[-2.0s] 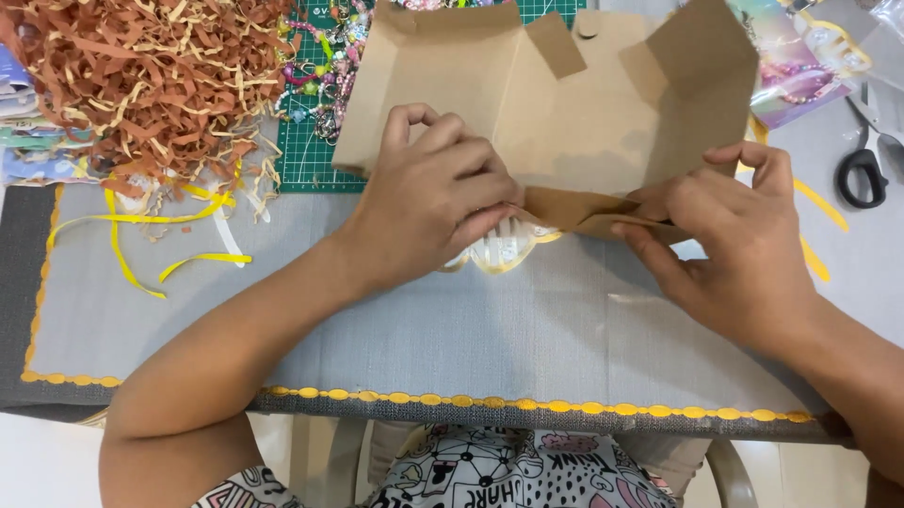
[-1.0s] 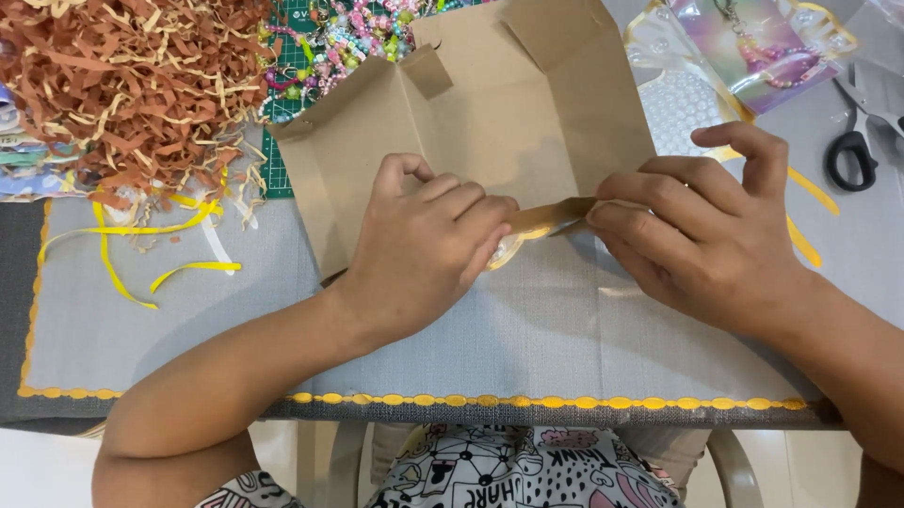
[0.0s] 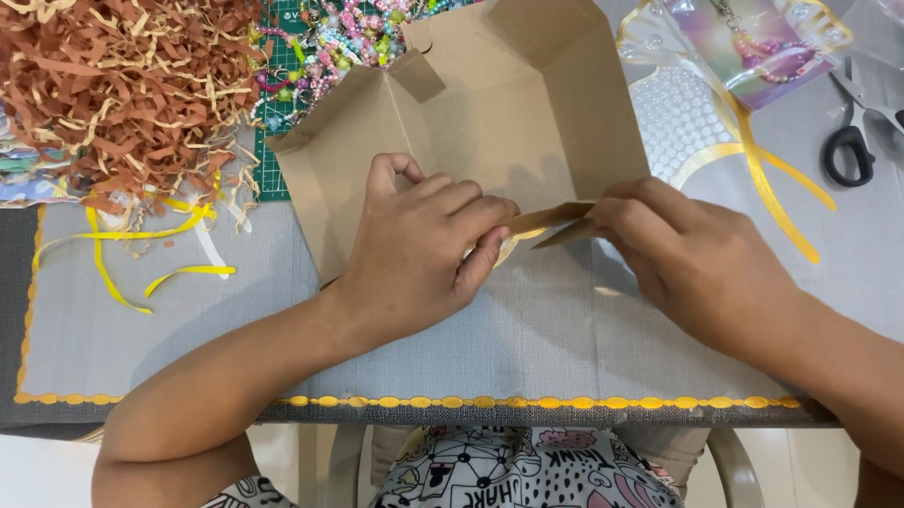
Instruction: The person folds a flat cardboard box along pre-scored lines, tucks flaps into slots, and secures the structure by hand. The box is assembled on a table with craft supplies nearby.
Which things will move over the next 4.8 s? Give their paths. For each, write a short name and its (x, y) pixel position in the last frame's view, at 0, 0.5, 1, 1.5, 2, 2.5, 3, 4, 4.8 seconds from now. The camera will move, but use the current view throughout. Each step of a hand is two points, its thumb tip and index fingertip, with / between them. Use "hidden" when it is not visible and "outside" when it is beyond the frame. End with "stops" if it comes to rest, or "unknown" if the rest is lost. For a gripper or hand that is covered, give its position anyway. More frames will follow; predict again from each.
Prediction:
brown cardboard box: (466, 134) (454, 134) (427, 128) (418, 131) (406, 160) (402, 158) (413, 161) stops
left hand: (496, 220)/(508, 220) (494, 207)/(510, 205) (526, 197)/(519, 205) (504, 236)/(519, 236) (543, 219)/(531, 226) (541, 219)/(547, 222) (548, 239)/(546, 248) (550, 213)/(547, 224) (550, 225)/(545, 237)
right hand: (627, 225)/(604, 213) (604, 202)/(635, 180) (598, 192)/(610, 195) (614, 181)/(645, 174) (594, 224)/(579, 207) (564, 230)/(583, 252) (561, 259)/(588, 262) (591, 229)/(592, 254) (557, 242)/(589, 222)

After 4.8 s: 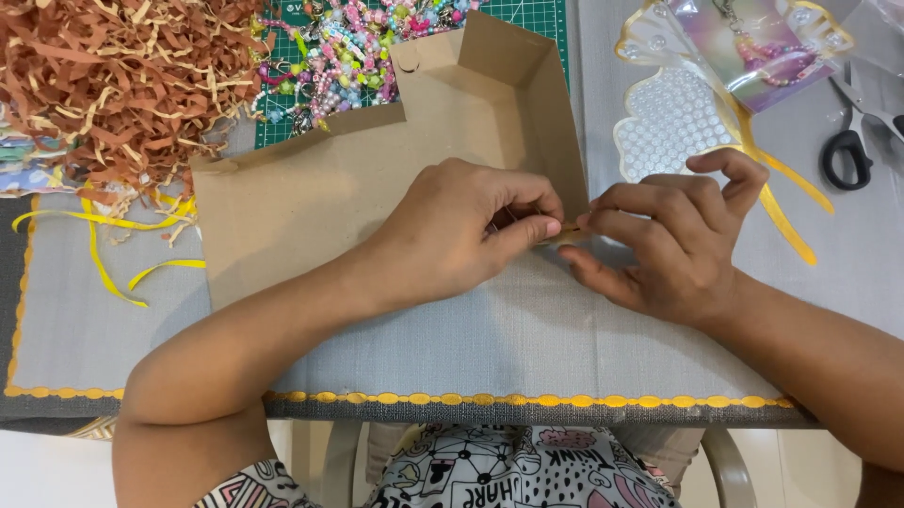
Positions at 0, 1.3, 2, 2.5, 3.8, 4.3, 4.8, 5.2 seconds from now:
brown cardboard box: (415, 152) (416, 164) (477, 169) (491, 153) (515, 140) stops
left hand: (553, 223)/(547, 236) (412, 257)/(403, 257) (552, 285)/(554, 209) (510, 261)/(506, 259) (543, 234)/(540, 234) (538, 230)/(516, 199) (537, 234)/(513, 202) (545, 239)/(515, 212)
right hand: (559, 241)/(591, 222) (587, 218)/(559, 239) (533, 272)/(565, 274) (543, 249)/(560, 255) (575, 241)/(595, 266) (573, 244)/(595, 268) (578, 251)/(591, 272) (581, 242)/(588, 270)

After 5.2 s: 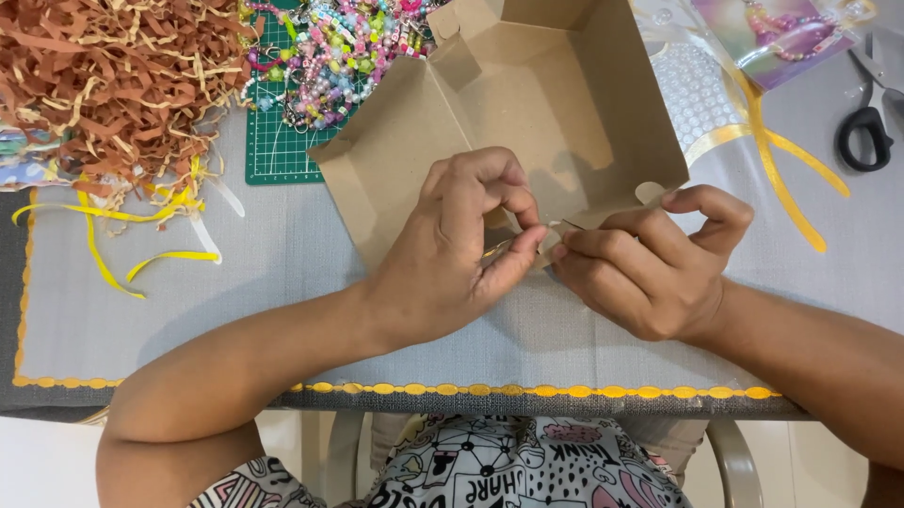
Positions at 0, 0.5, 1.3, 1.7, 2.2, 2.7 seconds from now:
brown cardboard box: (506, 124) (510, 127) (507, 127) (509, 122) (507, 120) (542, 144)
left hand: (540, 230)/(505, 201) (534, 236)/(512, 196) (544, 246)/(521, 192) (543, 216)/(513, 227) (541, 206)/(520, 234) (512, 197)/(485, 236)
right hand: (576, 233)/(584, 261) (575, 231)/(562, 246) (571, 221)/(585, 235) (551, 215)/(581, 214) (551, 216)/(576, 217) (769, 122)/(678, 129)

